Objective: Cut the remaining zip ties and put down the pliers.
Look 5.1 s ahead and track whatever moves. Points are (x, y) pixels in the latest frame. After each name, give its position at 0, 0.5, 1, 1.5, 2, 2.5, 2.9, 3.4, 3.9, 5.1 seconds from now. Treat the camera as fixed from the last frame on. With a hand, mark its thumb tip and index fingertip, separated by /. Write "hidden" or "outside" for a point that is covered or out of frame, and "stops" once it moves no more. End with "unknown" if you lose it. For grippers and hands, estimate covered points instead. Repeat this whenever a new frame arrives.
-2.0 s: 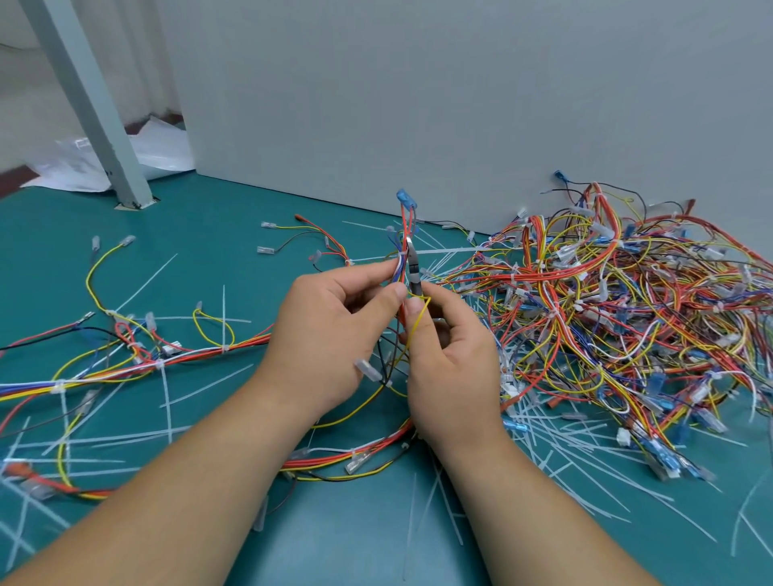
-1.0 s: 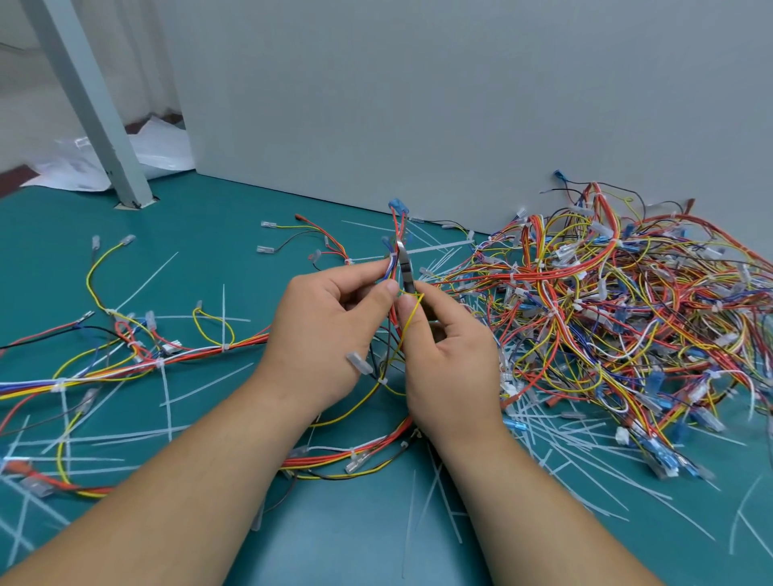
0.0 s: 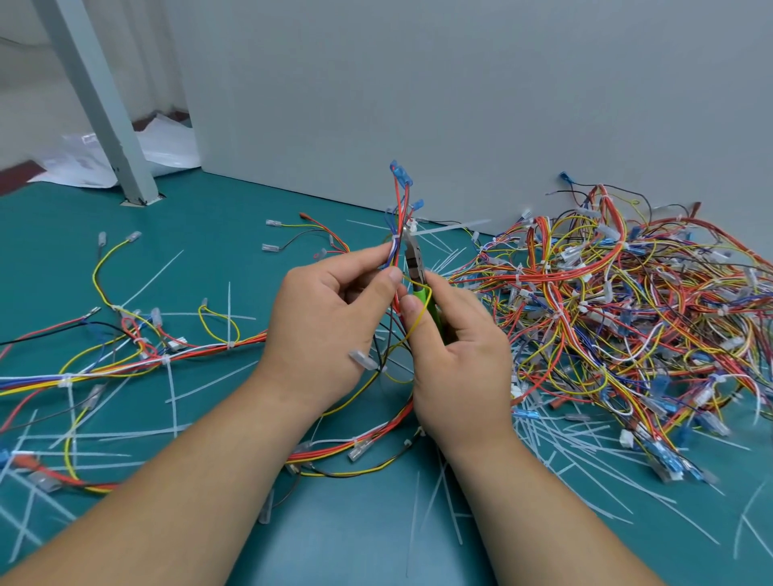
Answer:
green-handled cutting pliers: (423, 292) (444, 298) (458, 301) (462, 313) (449, 305) (477, 308) (460, 308) (467, 319) (461, 320) (455, 317)
multicolored wire harness: (395, 326) (402, 331) (411, 343) (401, 341) (402, 353) (416, 346) (411, 351) (408, 339) (413, 338) (415, 335)
left hand: (395, 271)/(401, 239) (386, 271)/(393, 239) (406, 296)/(424, 262) (377, 276)/(388, 253) (399, 303)/(421, 278) (416, 286)/(398, 305) (404, 289)/(424, 274) (384, 282)/(399, 286) (395, 291)/(414, 287) (417, 294)/(414, 289)
right hand: (406, 298)/(408, 271) (443, 289)/(424, 284) (437, 290)/(432, 269) (458, 287)/(450, 279) (420, 302)/(416, 265) (448, 298)/(451, 272) (429, 314)/(426, 279) (438, 312)/(437, 259) (435, 306)/(436, 270) (421, 290)/(423, 280)

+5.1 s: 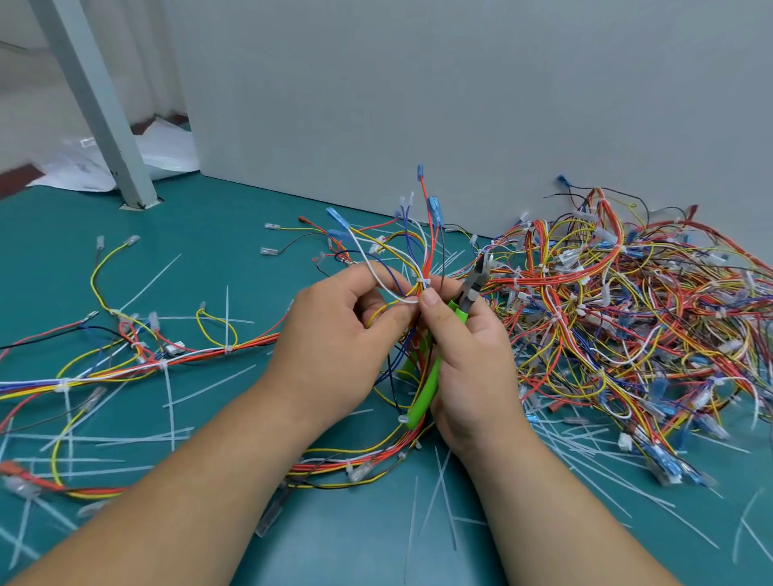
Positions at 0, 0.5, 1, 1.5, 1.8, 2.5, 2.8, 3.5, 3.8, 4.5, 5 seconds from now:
green-handled cutting pliers: (453, 320) (466, 334) (472, 328) (454, 331) (447, 330) (463, 337) (461, 340) (447, 341) (452, 337) (460, 335) (427, 348)
multicolored wire harness: (413, 338) (426, 344) (420, 337) (395, 326) (417, 334) (454, 346) (451, 347) (442, 352) (433, 339) (441, 330) (405, 290)
left hand: (414, 298)/(411, 293) (417, 308)/(411, 289) (388, 301)/(392, 310) (341, 240)/(356, 251) (386, 295)/(400, 250) (391, 288)/(409, 280) (402, 285)/(413, 289) (397, 288)/(391, 307) (389, 270)/(387, 291) (385, 264)/(413, 267) (368, 263)/(373, 280)
right hand: (419, 294)/(420, 284) (446, 290)/(460, 289) (461, 287)/(453, 265) (434, 300)/(430, 263) (413, 308)/(427, 256) (447, 310)/(438, 257) (439, 312)/(426, 261) (420, 310)/(414, 279) (431, 299)/(427, 276) (439, 298)/(440, 270) (383, 346)/(419, 280)

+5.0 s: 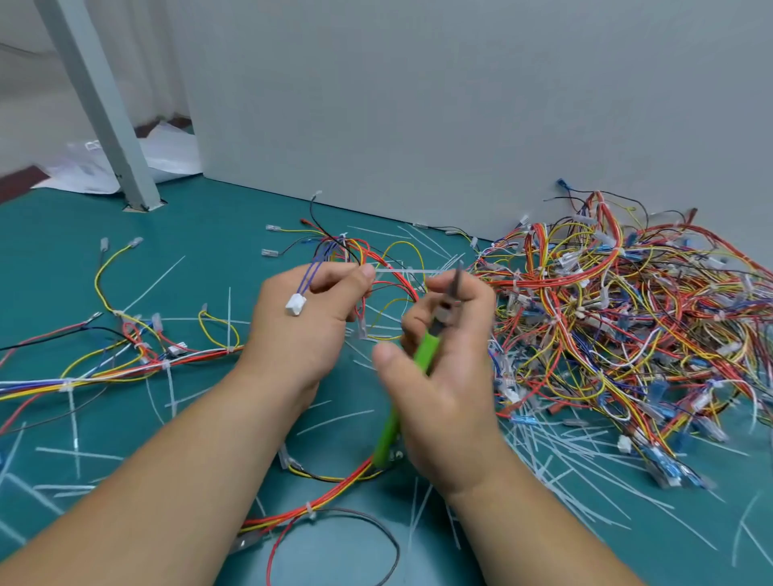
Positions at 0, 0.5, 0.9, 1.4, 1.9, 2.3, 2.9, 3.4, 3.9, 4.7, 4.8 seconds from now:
green-handled cutting pliers: (426, 349) (399, 322) (402, 304) (414, 308) (470, 307) (416, 309) (411, 308) (401, 304) (422, 307) (461, 303) (455, 303)
multicolored wire harness: (406, 292) (376, 280) (375, 274) (388, 270) (411, 283) (393, 274) (385, 271) (376, 270) (401, 286) (412, 308) (408, 304)
left hand: (369, 265)/(373, 282) (379, 259)/(387, 263) (376, 264)/(381, 269) (356, 253)/(358, 260) (351, 245)/(356, 252) (370, 257)/(371, 258) (376, 264)/(387, 267) (368, 263)/(372, 274) (364, 265)/(367, 271) (354, 257)/(348, 269) (353, 255)/(349, 267)
right hand: (383, 347)/(419, 283) (378, 322)/(392, 252) (371, 335)/(392, 293) (392, 325)/(406, 279) (456, 308)/(442, 294) (389, 320)/(411, 280) (385, 327)/(408, 270) (382, 324)/(421, 264) (409, 303)/(389, 299) (436, 303)/(461, 261) (426, 307)/(460, 260)

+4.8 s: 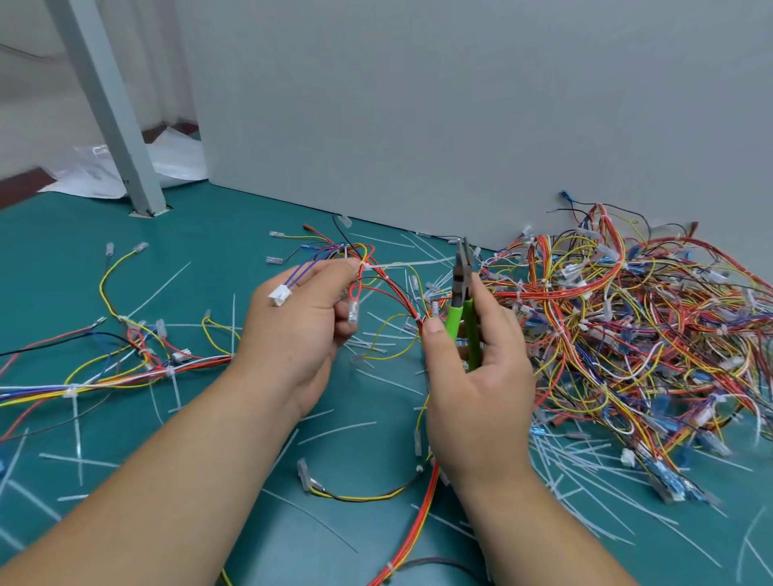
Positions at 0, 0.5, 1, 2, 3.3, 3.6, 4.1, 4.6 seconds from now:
green-handled cutting pliers: (460, 314) (446, 312) (431, 310) (430, 318) (495, 306) (503, 302) (463, 310) (439, 314)
multicolored wire harness: (413, 314) (410, 309) (403, 298) (400, 306) (444, 337) (449, 337) (435, 340) (399, 336)
left hand: (359, 265)/(356, 277) (367, 267)/(361, 286) (388, 280)/(390, 281) (398, 290)/(406, 276) (295, 208)/(366, 250) (484, 381)/(460, 325) (406, 270)/(426, 279) (386, 266)/(396, 272)
right hand: (432, 318)/(465, 272) (416, 323)/(459, 270) (409, 325)/(421, 293) (411, 325)/(427, 294) (504, 283)/(468, 282) (506, 282)/(464, 269) (480, 291)/(435, 291) (443, 297)/(398, 293)

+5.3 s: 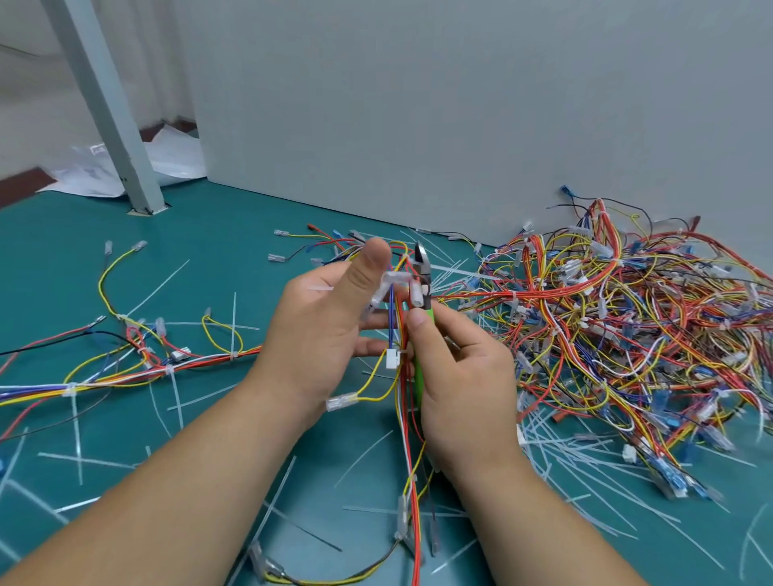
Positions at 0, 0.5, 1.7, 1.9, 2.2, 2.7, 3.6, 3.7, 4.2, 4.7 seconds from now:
multicolored wire harness: (400, 338) (401, 338) (387, 328) (389, 331) (395, 326) (384, 326) (405, 338) (398, 338) (392, 343) (399, 340)
left hand: (392, 235)/(416, 275) (410, 278)/(417, 292) (393, 271)/(410, 305) (403, 273)/(415, 304) (402, 265)/(416, 295) (387, 273)/(397, 301) (403, 288)/(417, 242) (397, 277)/(406, 246) (385, 276)/(393, 252) (402, 278)/(400, 241)
right hand: (415, 311)/(392, 304) (414, 326)/(393, 300) (395, 324)/(391, 309) (399, 324)/(396, 301) (409, 316)/(392, 321) (392, 323)/(394, 289) (416, 317)/(398, 290) (408, 323)/(396, 292) (406, 317)/(377, 307) (417, 315)/(388, 300)

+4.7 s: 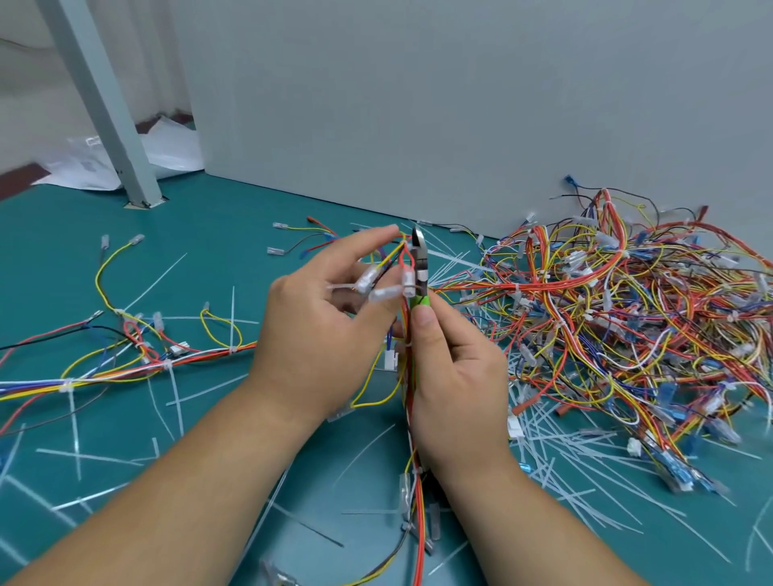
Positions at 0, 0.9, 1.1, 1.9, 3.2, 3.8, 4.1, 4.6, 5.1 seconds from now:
green-handled cutting pliers: (420, 297) (422, 297) (420, 297) (414, 301) (415, 303) (415, 302) (415, 303) (411, 305) (407, 305)
multicolored wire harness: (400, 332) (399, 330) (398, 329) (391, 330) (392, 330) (392, 329) (392, 328) (389, 328) (381, 320)
left hand: (403, 269)/(400, 232) (392, 275)/(399, 242) (392, 273)/(400, 244) (385, 272)/(393, 249) (387, 273)/(397, 250) (390, 271)/(398, 248) (385, 272)/(397, 248) (383, 263)/(394, 242) (374, 249)/(384, 235)
right hand: (418, 308)/(389, 292) (409, 308)/(410, 280) (407, 307)/(396, 297) (401, 311)/(397, 286) (409, 308)/(389, 329) (402, 309)/(384, 313) (403, 308)/(384, 310) (396, 321)/(386, 293) (387, 321)/(394, 277)

